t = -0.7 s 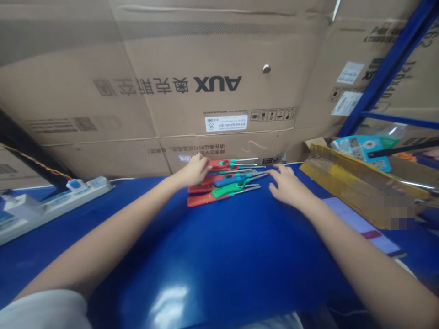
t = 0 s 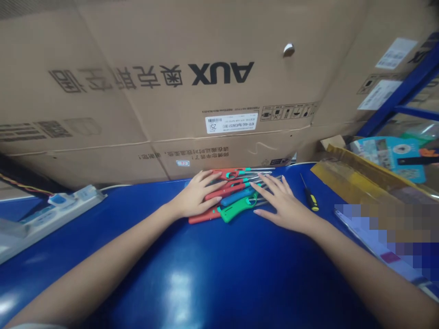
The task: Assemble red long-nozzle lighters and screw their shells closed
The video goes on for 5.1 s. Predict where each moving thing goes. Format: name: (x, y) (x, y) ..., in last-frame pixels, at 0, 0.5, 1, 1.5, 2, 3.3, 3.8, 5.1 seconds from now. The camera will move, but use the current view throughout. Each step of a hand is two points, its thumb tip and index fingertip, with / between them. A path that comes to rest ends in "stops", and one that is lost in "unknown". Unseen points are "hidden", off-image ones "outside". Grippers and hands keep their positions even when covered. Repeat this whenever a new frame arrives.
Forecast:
black and yellow screwdriver: (311, 197) (311, 197) (311, 197) (311, 197) (311, 197) (311, 197) (311, 197) (313, 177)
orange-red long-nozzle lighter: (209, 216) (217, 218) (219, 222) (235, 231) (236, 243) (236, 243) (236, 243) (248, 253)
green long-nozzle lighter: (240, 208) (240, 217) (235, 223) (227, 222) (230, 222) (235, 231) stops
blue long-nozzle lighter: (238, 196) (235, 206) (228, 210) (223, 210) (227, 209) (224, 209) (228, 211) (228, 211)
dark red long-nozzle lighter: hidden hidden hidden (186, 200) hidden (196, 210) (227, 218) (226, 216)
red long-nozzle lighter: (225, 191) (227, 199) (214, 199) (212, 202) (211, 199) (219, 204) stops
left hand: (219, 200)/(227, 183) (211, 207)/(218, 189) (202, 215)/(213, 203) (220, 231)/(211, 204) (205, 230)/(213, 216) (191, 216)/(196, 203) (211, 227)/(209, 214) (235, 277)/(235, 240)
right hand: (256, 210)/(250, 184) (256, 217)/(246, 196) (251, 223)/(239, 203) (245, 227)/(235, 206) (254, 213)/(248, 200) (255, 214)/(256, 209) (258, 214)/(255, 210) (305, 179)/(304, 172)

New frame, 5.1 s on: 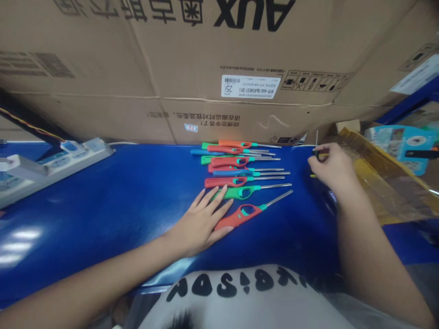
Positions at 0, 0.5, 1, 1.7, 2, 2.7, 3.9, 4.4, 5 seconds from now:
black and yellow screwdriver: (317, 157) (280, 169) (267, 166) (249, 173) (232, 187) (224, 191) (223, 185) stops
orange-red long-nozzle lighter: (241, 216) (243, 206) (242, 199) (240, 206) (236, 206) (231, 207) stops
left hand: (231, 228)/(234, 202) (219, 221)/(224, 205) (220, 206)/(223, 203) (219, 215)/(223, 203) (222, 216)/(224, 202) (220, 215)/(224, 206) (222, 216)/(224, 206) (221, 217)/(225, 205) (222, 217)/(222, 207)
right hand: (308, 159)/(309, 152) (270, 169)/(272, 155) (254, 168)/(262, 154) (236, 175)/(243, 159) (221, 191)/(224, 173) (205, 193)/(219, 185) (216, 188)/(219, 184) (218, 189)/(212, 174) (219, 188)/(213, 176)

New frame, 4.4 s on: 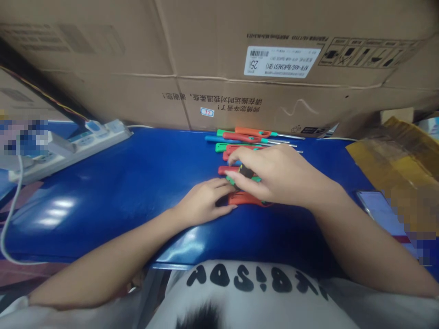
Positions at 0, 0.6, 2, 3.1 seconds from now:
right hand: (235, 176)/(229, 160) (237, 175)/(229, 161) (240, 176)/(240, 173) (240, 181)/(241, 177)

